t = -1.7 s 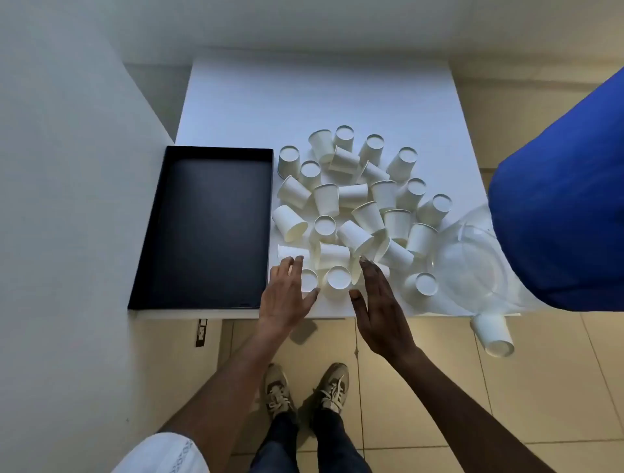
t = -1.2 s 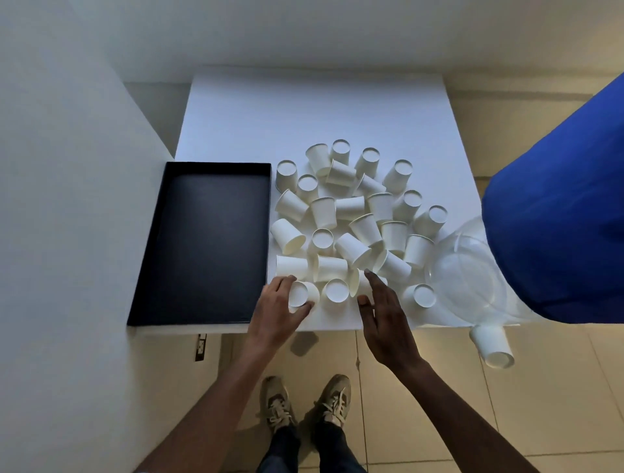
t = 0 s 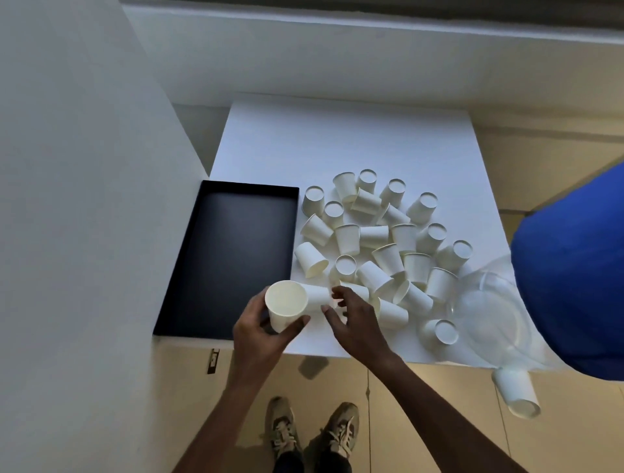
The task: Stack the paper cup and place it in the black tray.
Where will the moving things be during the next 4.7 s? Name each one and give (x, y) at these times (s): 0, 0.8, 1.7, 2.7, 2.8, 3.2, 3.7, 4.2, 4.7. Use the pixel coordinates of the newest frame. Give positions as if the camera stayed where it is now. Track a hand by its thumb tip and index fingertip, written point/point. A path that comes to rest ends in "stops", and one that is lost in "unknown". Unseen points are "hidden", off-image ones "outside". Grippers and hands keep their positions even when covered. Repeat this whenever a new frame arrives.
white paper cup: (286, 304) (260, 306) (302, 312) (291, 311) (291, 310) (317, 304) (317, 302) (324, 306) (321, 311)
white paper cup: (317, 298) (305, 281) (316, 293) (297, 298) (296, 296) hidden hidden hidden hidden
white paper cup: hidden hidden hidden (344, 318) (347, 299) (334, 265) (338, 282) (335, 288) (330, 293)
left hand: (307, 321)/(278, 285) (278, 322)/(247, 285) (330, 317)/(305, 270) (314, 321)/(285, 278) (313, 319)/(286, 276) (342, 315)/(313, 267) (346, 313)/(321, 265) (350, 312)/(322, 260) (345, 320)/(321, 273)
right hand: (326, 304)/(332, 289) (298, 297)/(314, 259) (318, 300)/(324, 271) (338, 324)/(352, 298) (346, 302)/(359, 282) (330, 289)/(357, 260) (323, 304)/(348, 260) (366, 273)/(360, 259) (378, 334)/(382, 305)

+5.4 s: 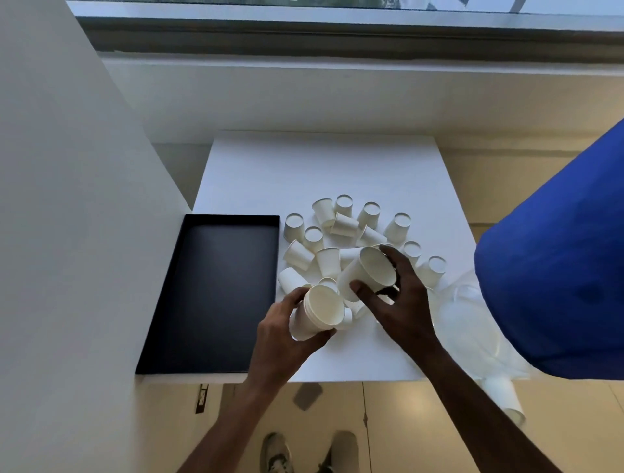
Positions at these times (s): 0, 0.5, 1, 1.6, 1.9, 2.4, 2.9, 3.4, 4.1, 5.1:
white paper cup: (307, 323) (316, 326) (318, 326) (320, 333) (320, 327) (323, 322) (316, 320) (300, 314) (242, 297) (159, 331)
white paper cup: (367, 273) (339, 307) (340, 309) (342, 316) (343, 309) hidden hidden hidden hidden hidden
white paper cup: (422, 348) (422, 348) (420, 349) (417, 351) (398, 302) (357, 285) (345, 291) (316, 289) hidden hidden
left hand: (335, 332)/(309, 288) (342, 335)/(322, 289) (343, 337)/(322, 289) (346, 344)/(321, 294) (347, 336)/(323, 292) (349, 330)/(326, 281) (345, 324)/(321, 282) (329, 315)/(297, 270) (225, 285)/(204, 284) (156, 338)/(177, 326)
right hand: (356, 285)/(380, 249) (341, 307)/(345, 286) (386, 316)/(396, 299) (419, 363)/(413, 337) (401, 308)/(408, 295) (345, 308)/(374, 257) (355, 293)/(358, 268) (332, 288)/(328, 271) (238, 316)/(247, 288) (147, 342)/(148, 313)

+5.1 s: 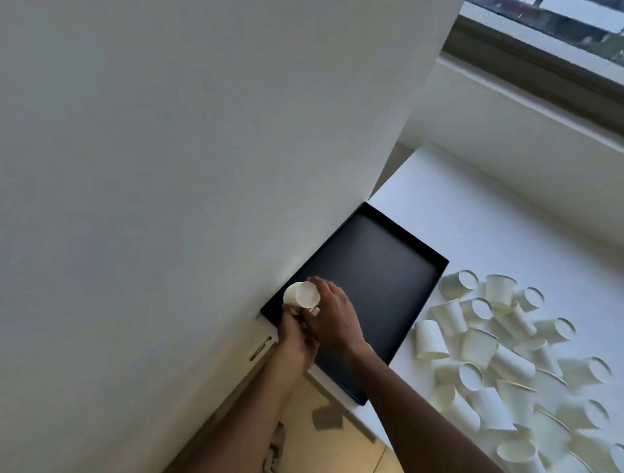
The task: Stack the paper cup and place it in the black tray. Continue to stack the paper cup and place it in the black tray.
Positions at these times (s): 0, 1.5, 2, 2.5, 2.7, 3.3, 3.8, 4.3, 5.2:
white paper cup: (303, 296) (284, 305) stops
white paper cup: (455, 408) (455, 408) (455, 408) (454, 412) (452, 408) (473, 412) (519, 422) (483, 417) (490, 417)
white paper cup: (522, 458) (522, 458) (522, 458) (522, 458) (522, 458) (522, 458) (522, 458) (506, 459) (519, 418)
left hand: (298, 301)/(316, 302) (321, 315)/(341, 322) (444, 324)/(455, 343) (458, 403)/(457, 400) (456, 412)/(455, 411) (510, 440)/(492, 430) (564, 471)/(561, 413) (521, 467)/(513, 405) (547, 467)/(532, 400)
right hand: (298, 304)/(309, 277) (354, 326)/(362, 308) (508, 377)/(503, 372) (474, 438)/(488, 424) (463, 434)/(477, 416) (475, 436)/(496, 418) (496, 449)/(542, 428) outside/(537, 459) (539, 440)/(574, 422)

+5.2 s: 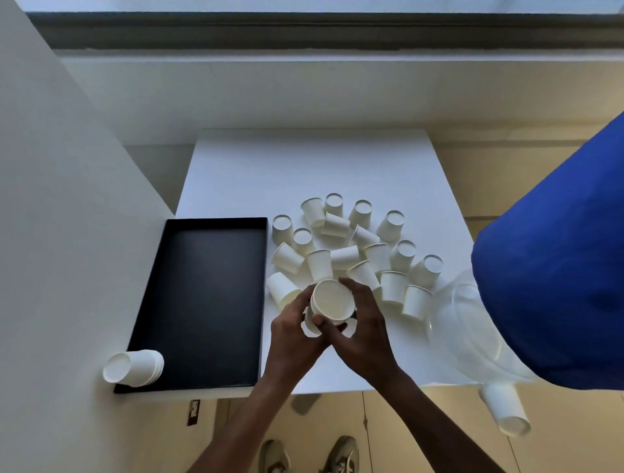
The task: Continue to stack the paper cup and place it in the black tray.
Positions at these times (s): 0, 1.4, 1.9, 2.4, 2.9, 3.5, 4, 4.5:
white paper cup: (320, 316) (294, 317) (295, 319) (275, 321) (264, 322) (272, 318) (252, 320) (232, 324)
white paper cup: (332, 301) (304, 304) hidden hidden hidden hidden hidden hidden
white paper cup: hidden (344, 277) (310, 301) (286, 306) (278, 305) hidden hidden hidden
white paper cup: (317, 295) (317, 295) (318, 295) (318, 296) (321, 284) (299, 285) (274, 303) (256, 306)
left hand: (344, 323)/(320, 286) (314, 324)/(291, 286) (317, 323)/(292, 284) (297, 324)/(269, 287) (288, 323)/(260, 288) (296, 319)/(269, 281) (277, 321)/(250, 284) (258, 326)/(227, 289)
right hand: (319, 313)/(339, 281) (358, 285)/(354, 289) (308, 315)/(315, 283) (314, 296)/(321, 271) (311, 296)/(332, 281) (282, 299)/(298, 278) (287, 286)/(286, 276) (282, 295)/(286, 296)

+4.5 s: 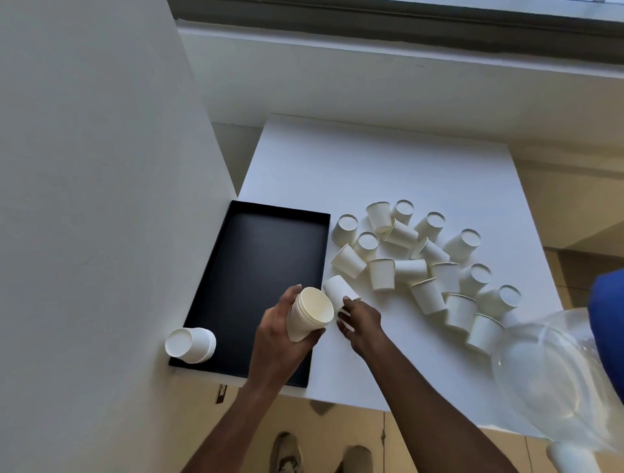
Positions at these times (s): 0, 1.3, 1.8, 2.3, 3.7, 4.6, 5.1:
white paper cup: (300, 324) (272, 313) (228, 304) (212, 306) (201, 307) stops
white paper cup: (349, 261) (349, 261) (349, 261) (349, 261) (349, 261) (352, 284) (350, 259)
left hand: (326, 331)/(299, 287) (276, 301)/(247, 286) (204, 302)/(238, 302) (214, 318)/(232, 311) (316, 257)/(320, 262) (359, 273)/(343, 269) (367, 268)/(343, 248)
right hand: (343, 299)/(345, 301) (292, 292)/(286, 287) (227, 320)/(227, 288) (206, 313)/(202, 282) (351, 268)/(352, 262) (343, 295)/(356, 280) (355, 283)/(374, 249)

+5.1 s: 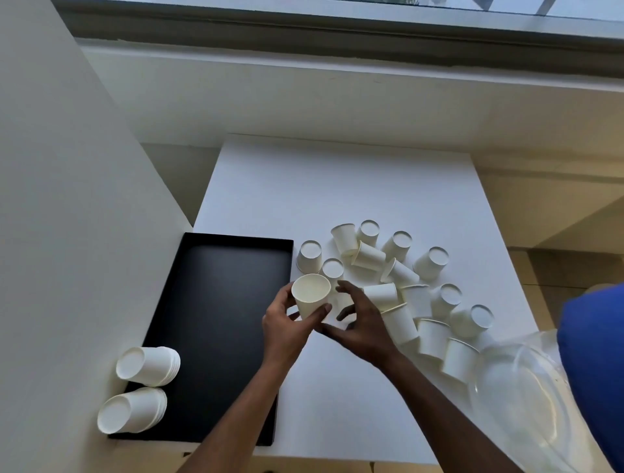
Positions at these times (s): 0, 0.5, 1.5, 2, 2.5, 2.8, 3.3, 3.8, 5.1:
white paper cup: (312, 295) (310, 307) (329, 320) (334, 330) (329, 329) (338, 334) (331, 334) (328, 330) (349, 343)
white paper cup: (347, 308) (344, 314) (343, 311) (341, 317) (337, 316) hidden hidden hidden hidden
white paper cup: (400, 324) (400, 324) (400, 324) (393, 321) (374, 293) (349, 317) (340, 321) hidden hidden
white paper cup: (380, 295) (380, 295) (380, 295) (380, 295) (380, 295) (380, 295) (378, 292) (350, 308) hidden
white paper cup: (433, 337) (433, 337) (433, 337) (433, 337) (433, 337) (433, 337) (433, 337) (433, 337) (368, 318)
left hand: (328, 307)/(303, 284) (326, 322)/(299, 293) (350, 329)/(328, 286) (350, 340)/(330, 299) (346, 339)/(325, 296) (358, 340)/(337, 294) (348, 345)/(327, 298) (349, 340)/(325, 293) (373, 353)/(348, 295)
right hand: (317, 325)/(336, 282) (339, 322)/(351, 299) (345, 331)/(343, 309) (391, 326)/(397, 304) (382, 305)/(390, 305) (356, 337)/(354, 324) (384, 292)/(382, 297) (363, 328)/(360, 320) (383, 337)/(383, 336)

